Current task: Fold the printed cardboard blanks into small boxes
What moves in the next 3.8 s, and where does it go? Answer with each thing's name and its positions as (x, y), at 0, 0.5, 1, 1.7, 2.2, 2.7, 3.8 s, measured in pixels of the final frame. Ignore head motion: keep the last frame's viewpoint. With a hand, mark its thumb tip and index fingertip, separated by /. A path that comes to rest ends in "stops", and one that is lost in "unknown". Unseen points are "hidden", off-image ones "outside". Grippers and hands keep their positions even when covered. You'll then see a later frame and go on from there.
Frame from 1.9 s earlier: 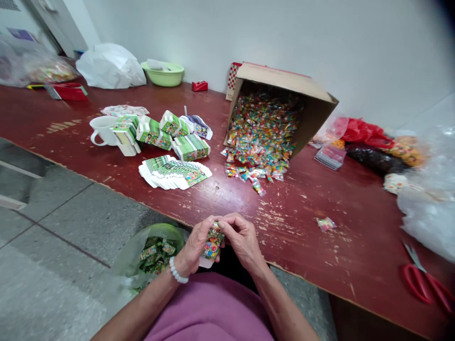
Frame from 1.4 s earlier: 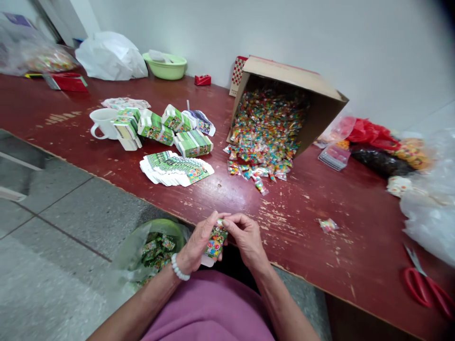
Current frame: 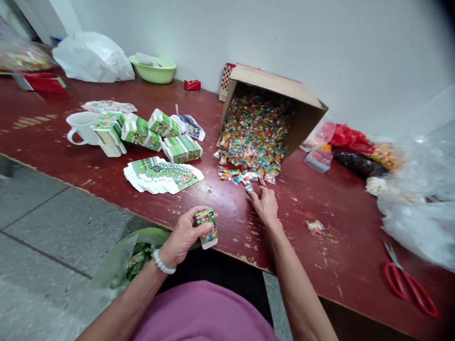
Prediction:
green printed cardboard box: (206, 227) (200, 227) (209, 255) (211, 253) stops
small clear packet of colorful candy: (250, 189) (228, 225) (223, 235) (225, 235) (223, 234) stops
left hand: (217, 223)/(213, 211) (198, 222)/(191, 210) (215, 268)/(222, 247) (213, 268)/(222, 243) stops
right hand: (251, 192)/(255, 189) (233, 223)/(233, 222) (226, 228)/(227, 219) (231, 225)/(236, 218) (227, 228)/(231, 221) (227, 224)/(232, 217) (227, 225)/(233, 217)

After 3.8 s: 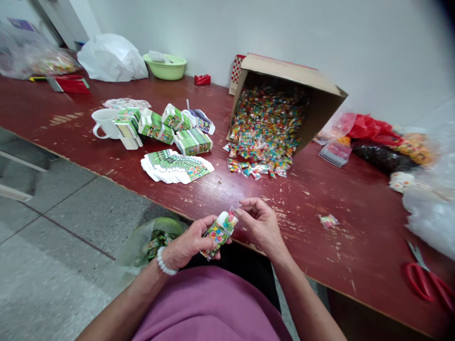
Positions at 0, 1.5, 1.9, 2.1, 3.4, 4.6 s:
green printed cardboard box: (218, 235) (209, 236) (208, 237) (207, 238) (213, 236) (206, 225)
small clear packet of colorful candy: (231, 218) (227, 217) (226, 218) (226, 217) (226, 216) (332, 204)
left hand: (221, 247)/(229, 227) (222, 225)/(224, 230) (221, 227)/(223, 229) (222, 226)/(223, 230) (225, 222)/(228, 225) (218, 213)/(216, 214)
right hand: (236, 211)/(241, 205) (224, 220)/(228, 208) (221, 224)/(226, 212) (221, 225)/(226, 213) (225, 219)/(228, 211) (269, 170)/(267, 165)

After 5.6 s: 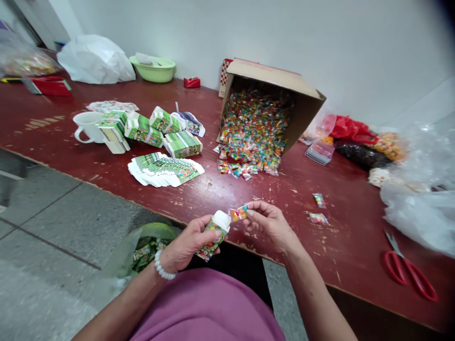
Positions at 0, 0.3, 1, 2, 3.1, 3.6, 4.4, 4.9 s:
green printed cardboard box: (213, 236) (216, 240) (198, 238) (204, 250) hidden hidden hidden hidden
green printed cardboard box: hidden hidden hidden hidden (186, 172) (182, 195) (185, 232) (191, 231)
small clear packet of colorful candy: (238, 213) (233, 222) hidden hidden hidden hidden hidden hidden
left hand: (226, 232)/(228, 227) (231, 239)/(232, 232) (203, 214)/(210, 216) (206, 223)/(223, 227) (138, 229)/(142, 225) (148, 195)/(152, 187) (188, 250)/(208, 244) (197, 225)/(212, 241)
right hand: (246, 211)/(245, 210) (238, 219)/(239, 216) (212, 227)/(216, 223) (213, 236)/(215, 237) (189, 176)/(198, 170) (195, 176)/(199, 179) (197, 203)/(198, 204) (199, 222)/(196, 215)

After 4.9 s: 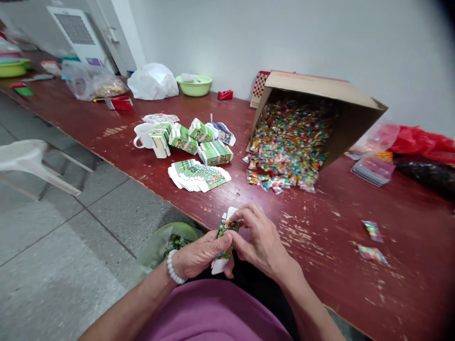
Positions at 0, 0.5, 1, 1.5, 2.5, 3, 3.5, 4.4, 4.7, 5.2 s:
green printed cardboard box: (225, 241) (223, 249) (231, 240) (241, 232) (233, 250) (223, 248) (223, 248) (222, 234) (214, 267) (193, 250)
small clear packet of colorful candy: hidden hidden hidden hidden hidden hidden hidden (249, 176) (247, 178) (246, 201)
left hand: (232, 236)/(243, 255) (234, 248)/(234, 267) (251, 255)/(243, 254) (247, 236)/(236, 217) (237, 230)/(231, 222) (227, 222)/(242, 223) (228, 224)/(239, 221) (220, 214)/(229, 210) (222, 263)/(222, 256) (195, 252)/(195, 245)
right hand: (231, 232)/(229, 225) (235, 240)/(238, 242) (242, 244)/(241, 224) (252, 222)/(248, 225) (244, 228)/(245, 229) (232, 235)/(233, 232) (233, 232)/(235, 236) (242, 204)/(234, 202) (245, 181)/(247, 178) (252, 197)/(254, 201)

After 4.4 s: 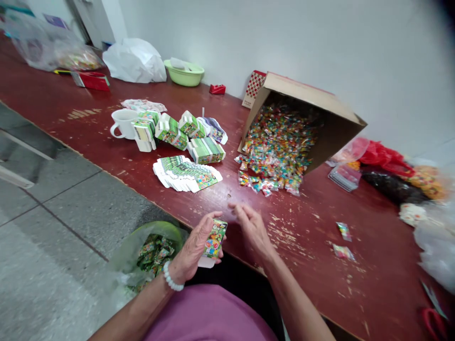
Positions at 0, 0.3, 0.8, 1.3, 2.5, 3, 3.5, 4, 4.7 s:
green printed cardboard box: (215, 241) (206, 277) (183, 260) (214, 255) (208, 258) (207, 260) (197, 247) hidden hidden
small clear packet of colorful candy: (244, 180) (240, 180) (243, 208) (222, 240) hidden hidden hidden hidden hidden
left hand: (215, 220)/(222, 215) (215, 273)/(214, 264) (185, 263)/(184, 254) (221, 265)/(220, 245) (213, 230)/(224, 230) (212, 229)/(229, 234) (203, 222)/(207, 222) (157, 231)/(158, 223) (171, 212)/(177, 206)
right hand: (236, 209)/(227, 205) (237, 183)/(239, 180) (249, 202)/(248, 205) (228, 230)/(228, 230) (221, 247)/(216, 246) (218, 244)/(220, 247) (195, 257)/(199, 222) (212, 205)/(214, 191) (213, 178)/(220, 178)

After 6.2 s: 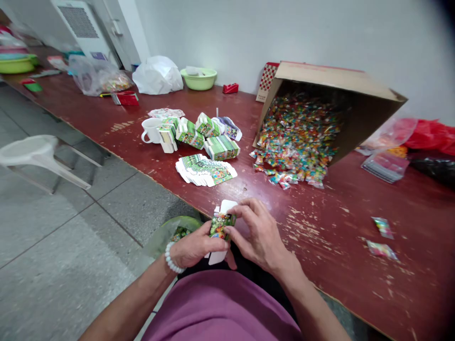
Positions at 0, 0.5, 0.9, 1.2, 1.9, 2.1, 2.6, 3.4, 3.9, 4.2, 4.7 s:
green printed cardboard box: (221, 230) (224, 237) (227, 244) (228, 240) (237, 223) (234, 227) (238, 243) (226, 242) (224, 240) stops
left hand: (229, 246)/(232, 232) (241, 248)/(238, 257) (242, 268)/(239, 259) (240, 263)/(239, 249) (242, 228)/(242, 221) (241, 229)/(228, 202) (238, 229)/(242, 225) (231, 227)/(230, 226) (224, 217)/(235, 225) (224, 211)/(240, 221) (227, 215)/(242, 221)
right hand: (231, 225)/(230, 216) (235, 231)/(234, 234) (237, 246)/(235, 248) (235, 259)/(228, 249) (244, 216)/(238, 217) (245, 217)/(251, 201) (240, 219)/(237, 222) (236, 223)/(235, 226) (236, 220)/(235, 223) (234, 221)/(230, 221) (235, 217)/(233, 219)

